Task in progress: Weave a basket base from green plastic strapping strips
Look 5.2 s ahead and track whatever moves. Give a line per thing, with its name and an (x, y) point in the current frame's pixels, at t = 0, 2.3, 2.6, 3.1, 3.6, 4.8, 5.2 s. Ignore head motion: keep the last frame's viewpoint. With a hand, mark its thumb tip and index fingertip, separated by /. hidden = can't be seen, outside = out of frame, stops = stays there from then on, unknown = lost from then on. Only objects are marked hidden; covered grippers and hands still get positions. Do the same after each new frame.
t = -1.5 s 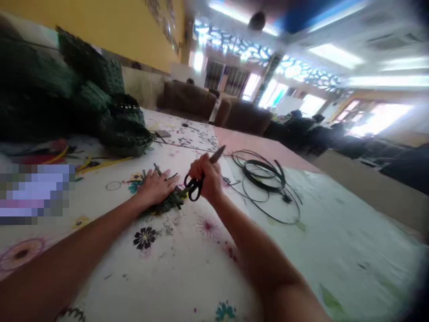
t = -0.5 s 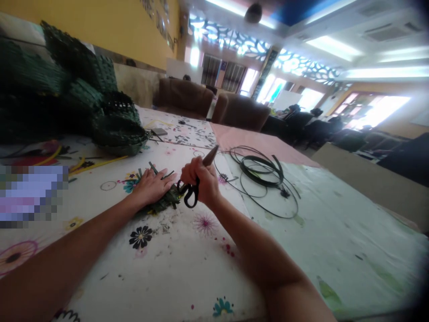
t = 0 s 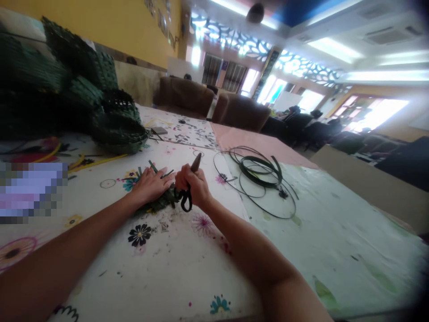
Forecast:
black-handled scissors: (190, 182) (159, 200) (159, 200) (222, 168) (217, 169) (199, 187) (230, 174)
woven base of green strips with yellow ties: (160, 197) (158, 197) (157, 197) (160, 197) (160, 209) stops
left hand: (171, 182)/(173, 175) (169, 185)/(173, 174) (169, 187)/(173, 175) (172, 182)/(174, 171) (178, 196)/(179, 174) (178, 196)/(181, 177) (176, 188)/(182, 172)
right hand: (189, 161)/(190, 183) (160, 181)/(167, 204) (160, 180)/(167, 201) (231, 140)/(219, 165) (216, 144)/(209, 168) (193, 156)/(192, 181) (207, 153)/(219, 166)

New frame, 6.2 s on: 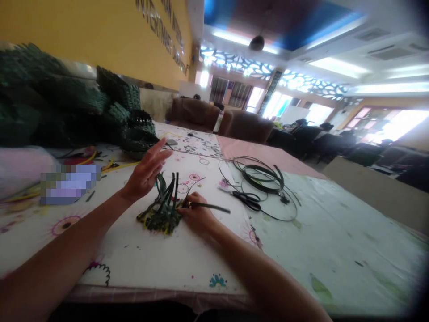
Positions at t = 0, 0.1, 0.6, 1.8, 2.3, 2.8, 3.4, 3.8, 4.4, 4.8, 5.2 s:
woven base of green strips with yellow ties: (162, 214) (168, 205) (172, 205) (171, 203) stops
left hand: (162, 164)/(171, 150) (151, 163)/(153, 149) (170, 210)/(171, 196) unknown
right hand: (179, 209)/(182, 207) (185, 204)/(188, 204) (181, 212)/(180, 200) (185, 197)/(185, 204) (190, 211)/(186, 195) (196, 194)/(197, 183) (195, 193)/(196, 192) (196, 193)/(196, 192) (188, 200)/(187, 204) (183, 211)/(178, 212) (183, 212)/(178, 214)

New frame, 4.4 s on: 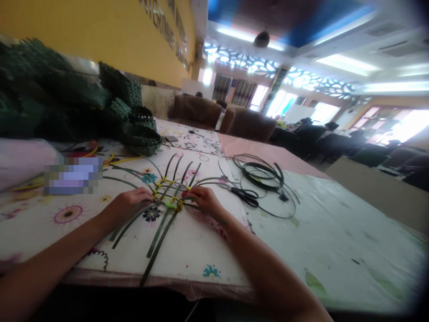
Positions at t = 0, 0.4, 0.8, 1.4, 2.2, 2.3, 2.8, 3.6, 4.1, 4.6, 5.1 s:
right hand: (186, 194)/(184, 198) (180, 205)/(175, 206) (181, 206)/(176, 207) (181, 207)/(176, 208) (161, 204)/(151, 199) (160, 205)/(150, 199) (159, 207)/(149, 200) (159, 208)/(148, 200) (159, 205)/(153, 195) (155, 201)/(157, 187) (160, 195)/(161, 200)

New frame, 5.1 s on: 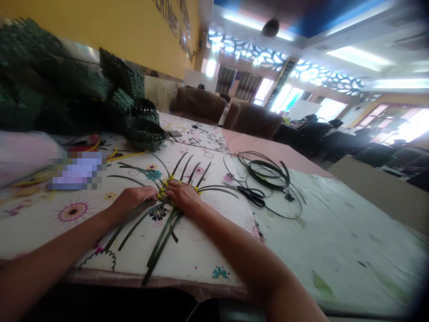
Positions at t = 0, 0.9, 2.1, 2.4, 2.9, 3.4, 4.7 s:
right hand: (166, 192)/(167, 198) (172, 182)/(168, 179) (167, 191)/(167, 189) (167, 191)/(167, 189) (167, 191)/(167, 189) (179, 198)/(178, 192) (188, 203)/(177, 197)

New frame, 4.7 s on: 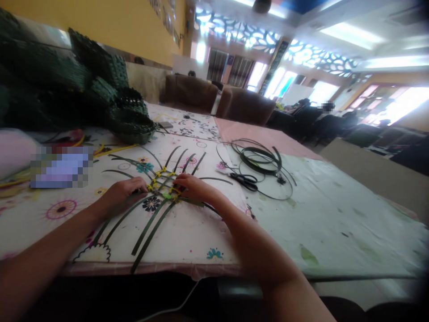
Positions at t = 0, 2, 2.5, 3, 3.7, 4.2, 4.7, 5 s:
left hand: (148, 194)/(144, 196) (178, 197)/(175, 198) (179, 198)/(178, 197) (179, 194)/(179, 194) (177, 197)/(178, 197) (171, 194)/(174, 195) stops
right hand: (182, 193)/(170, 188) (174, 204)/(167, 193) (175, 202)/(167, 192) (174, 200)/(167, 188) (182, 193)/(174, 183) (186, 188)/(178, 187) (183, 192)/(174, 191) (180, 192)/(175, 191)

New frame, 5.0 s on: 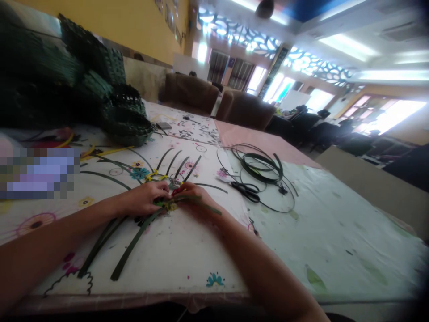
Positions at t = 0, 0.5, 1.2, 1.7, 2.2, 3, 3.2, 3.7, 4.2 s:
left hand: (166, 209)/(171, 203) (167, 210)/(169, 205) (148, 215)/(158, 208) (157, 203)/(153, 204) (141, 195)/(144, 196) (151, 198)/(151, 199) (151, 198)/(151, 200) (133, 197)/(139, 198) unknown
right hand: (178, 203)/(171, 201) (171, 200)/(177, 197) (171, 199)/(177, 200) (172, 200)/(175, 199) (172, 194)/(173, 198) (167, 204)/(169, 204) stops

